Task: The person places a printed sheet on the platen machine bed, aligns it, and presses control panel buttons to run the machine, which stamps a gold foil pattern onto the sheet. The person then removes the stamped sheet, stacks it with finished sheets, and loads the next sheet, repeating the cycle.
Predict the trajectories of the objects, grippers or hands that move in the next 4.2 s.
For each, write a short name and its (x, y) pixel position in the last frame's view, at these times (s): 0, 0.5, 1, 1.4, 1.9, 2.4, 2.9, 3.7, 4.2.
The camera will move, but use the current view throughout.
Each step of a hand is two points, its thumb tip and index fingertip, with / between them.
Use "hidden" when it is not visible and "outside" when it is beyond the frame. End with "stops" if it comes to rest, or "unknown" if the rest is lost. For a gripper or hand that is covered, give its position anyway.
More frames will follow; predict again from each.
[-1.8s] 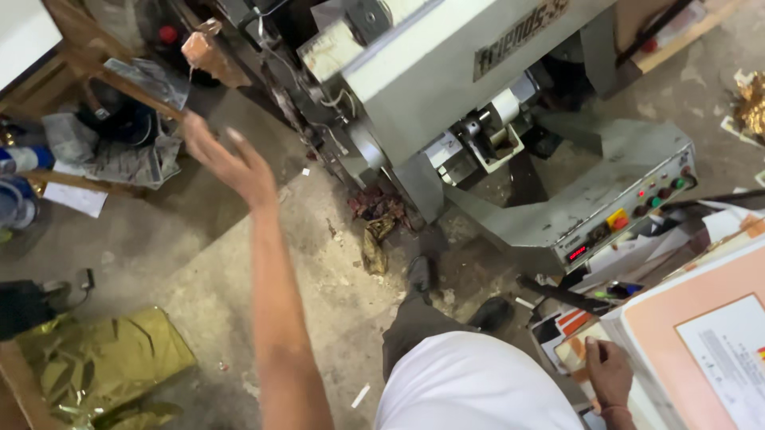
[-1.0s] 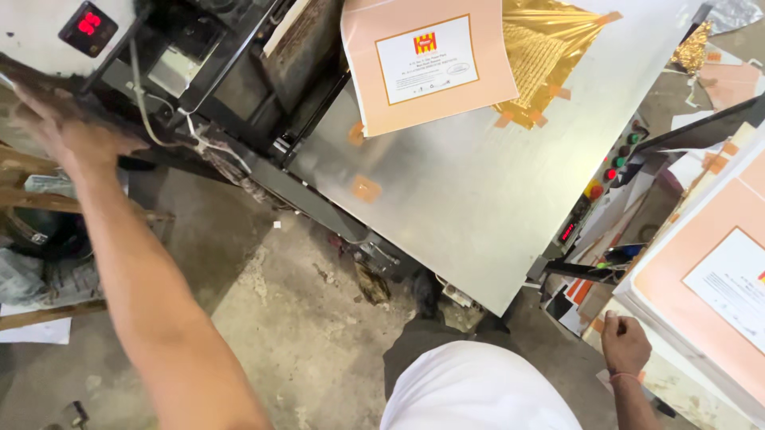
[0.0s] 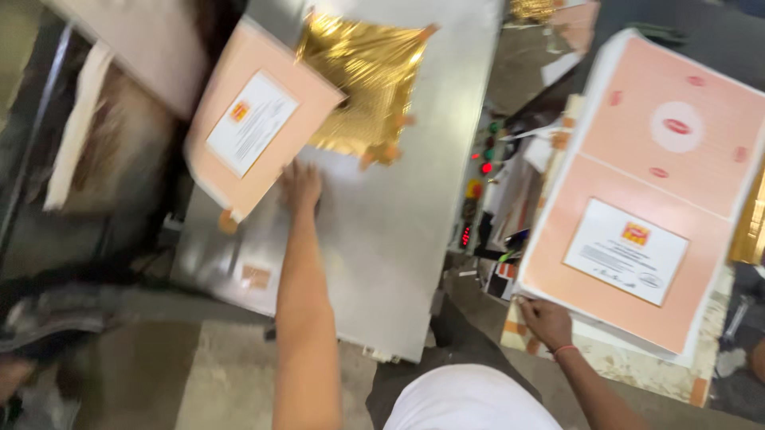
peach printed sheet with gold pattern: (257, 117) (267, 133) (366, 117) (421, 182) (401, 177) (400, 178) (401, 179) (390, 79) (390, 79)
left hand: (320, 163)/(294, 152) (312, 162)/(276, 151) (379, 226)/(370, 214) (368, 263)/(355, 249) (355, 264)/(340, 248) (360, 267)/(338, 250) (381, 295)/(364, 272) (370, 250)/(346, 228) (367, 271)/(343, 252)

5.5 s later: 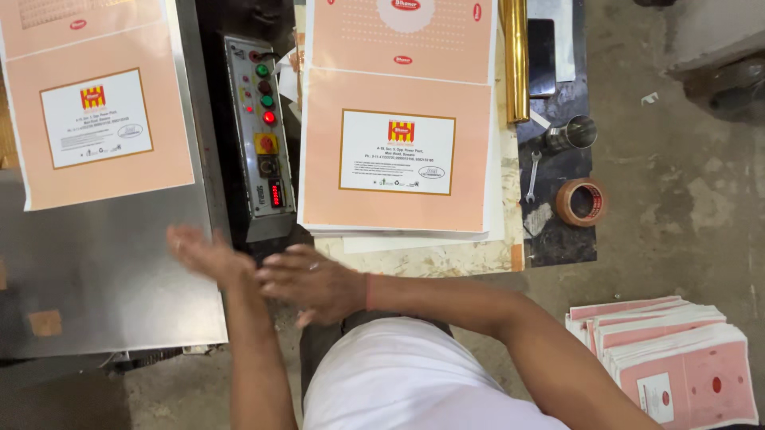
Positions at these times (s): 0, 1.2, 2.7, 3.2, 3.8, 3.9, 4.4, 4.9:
left hand: (174, 242)/(171, 229) (173, 161)/(197, 137) (74, 193)/(86, 155) (80, 192)/(94, 160) (325, 209)/(288, 191) (328, 210)/(298, 189) (315, 187)/(277, 170) (163, 157)/(116, 156)
right hand: (295, 327)/(263, 286) outside/(190, 402) (258, 344)/(240, 331) (280, 359)/(269, 351) (457, 215)/(459, 212) (420, 211)/(419, 207) (384, 208)/(391, 206) (427, 203)/(430, 196)

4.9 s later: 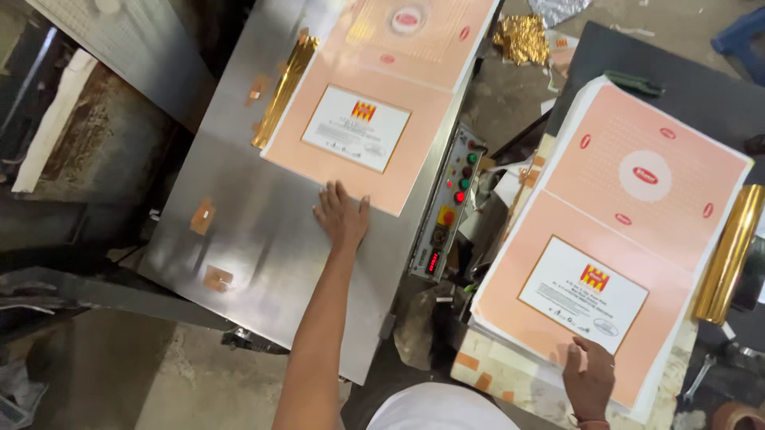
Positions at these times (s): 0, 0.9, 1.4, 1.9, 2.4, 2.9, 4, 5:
peach printed sheet: (614, 235) (614, 235) (610, 236) (476, 190) (335, 165) (349, 176) (320, 179) (308, 182)
left hand: (368, 196)/(335, 178) (483, 301)/(466, 268) (493, 300)/(509, 276) (320, 260)/(323, 242) (229, 259)/(225, 248) (236, 263)/(235, 252) (185, 263)/(175, 249) (252, 383)/(254, 378)
right hand: (573, 347)/(577, 341) (560, 351)/(564, 358) (575, 276)/(585, 262) (439, 128)/(451, 98) (291, 120)/(288, 91) (353, 166)/(350, 140) (482, 211)/(487, 201) (440, 177)/(455, 172)

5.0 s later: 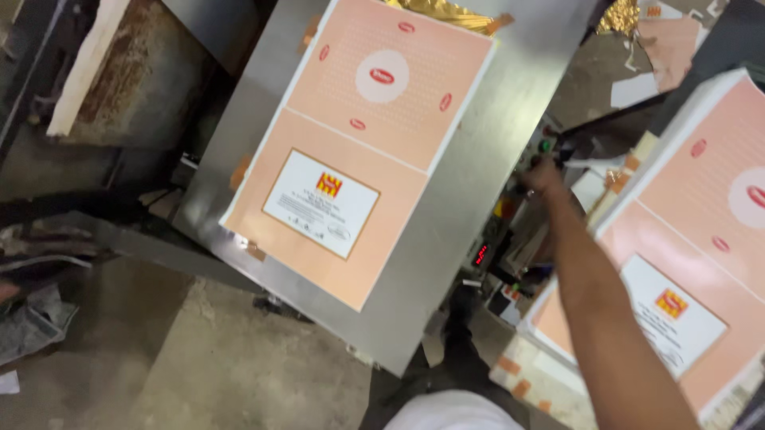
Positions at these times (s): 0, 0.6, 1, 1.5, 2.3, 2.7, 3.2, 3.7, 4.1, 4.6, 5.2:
peach printed sheet: (693, 263) (693, 263) (693, 263) (693, 263) (693, 250) (547, 162) (356, 130) (260, 102) (253, 95) (241, 84) (218, 62)
peach printed sheet: hidden hidden hidden hidden hidden (683, 248) (683, 248) (683, 248) (683, 248) (683, 248) (619, 210)
left hand: (279, 345)/(281, 339) (456, 353)/(454, 337) (526, 304)/(508, 282) (532, 303)/(503, 263) (545, 308)/(569, 289) (351, 235)/(356, 216) (249, 215)/(242, 199) (169, 189)/(156, 177) (435, 278)/(431, 247) (507, 293)/(506, 263) (427, 289)/(441, 262)
right hand: (504, 160)/(519, 156) (631, 372)/(631, 360) (663, 404)/(668, 407) (584, 323)/(588, 324) (684, 206)/(717, 187) (487, 56)/outside (302, 73)/(306, 39) (579, 147)/(591, 157) (613, 370)/(618, 377) (534, 311)/(542, 318) (628, 99)/(673, 44)

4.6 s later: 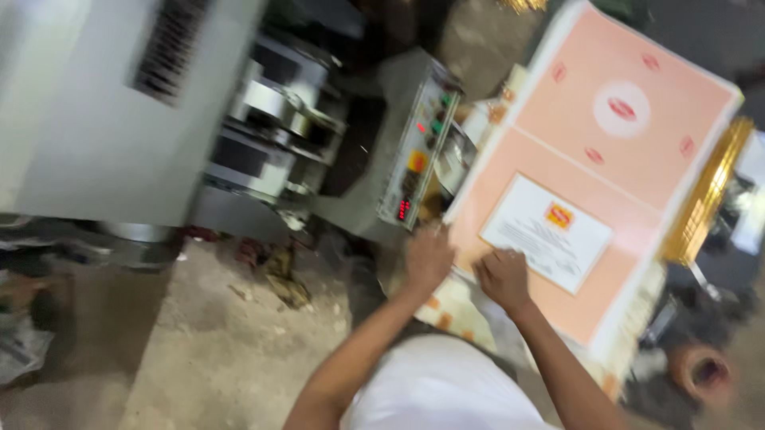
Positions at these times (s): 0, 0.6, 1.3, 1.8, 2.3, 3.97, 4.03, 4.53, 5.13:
peach printed sheet: (127, 61) (70, 23) hidden hidden hidden hidden hidden hidden hidden
peach printed sheet: (586, 177) (494, 124) (277, 112) (189, 103) hidden hidden hidden hidden hidden
peach printed sheet: hidden (615, 183) (615, 183) (615, 183) (615, 183) (318, 124) (302, 123) (211, 103) hidden
left hand: (448, 250)/(443, 220) (324, 229)/(329, 199) (191, 216)/(187, 204) (109, 190)/(93, 179) (404, 246)/(398, 213) (211, 217)/(206, 203) (199, 219)/(194, 206) (132, 201)/(116, 194) (427, 251)/(417, 220)
right hand: (476, 264)/(485, 270) (494, 24)/outside (226, 77)/(221, 50) (430, 90)/(436, 94) (591, 332)/(593, 338) (251, 60)/(242, 35) (239, 60)/(230, 38) (348, 10)/outside (596, 334)/(598, 339)

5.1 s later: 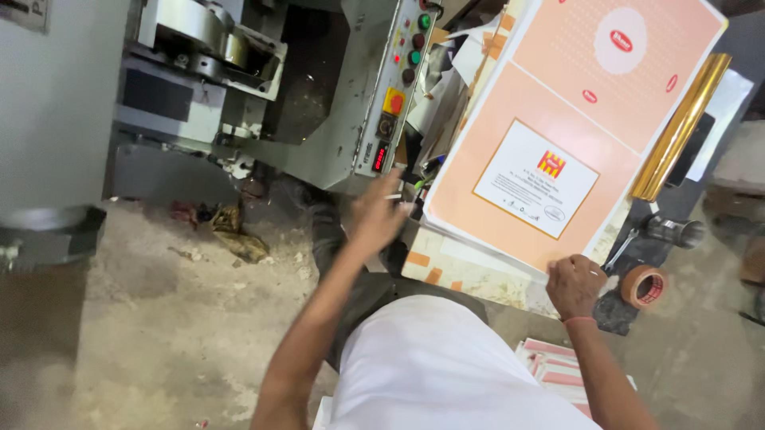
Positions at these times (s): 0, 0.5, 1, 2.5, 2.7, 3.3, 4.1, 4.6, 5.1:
peach printed sheet: (580, 116) (580, 116) (481, 49) hidden hidden hidden hidden hidden hidden
peach printed sheet: hidden hidden (589, 109) (589, 109) (589, 109) (596, 126) outside (105, 7) hidden
left hand: (394, 200)/(381, 165) (429, 193)/(426, 178) (257, 203)/(261, 163) (153, 201)/(135, 182) (415, 208)/(396, 164) (421, 212)/(435, 179) (139, 146)/(134, 127) (38, 168)/(20, 155) outside
right hand: (549, 261)/(551, 266) (464, 211)/(464, 208) outside (488, 177)/(488, 155) (586, 144)/(600, 132) (479, 183)/(495, 162) outside outside (420, 142)/(411, 142)

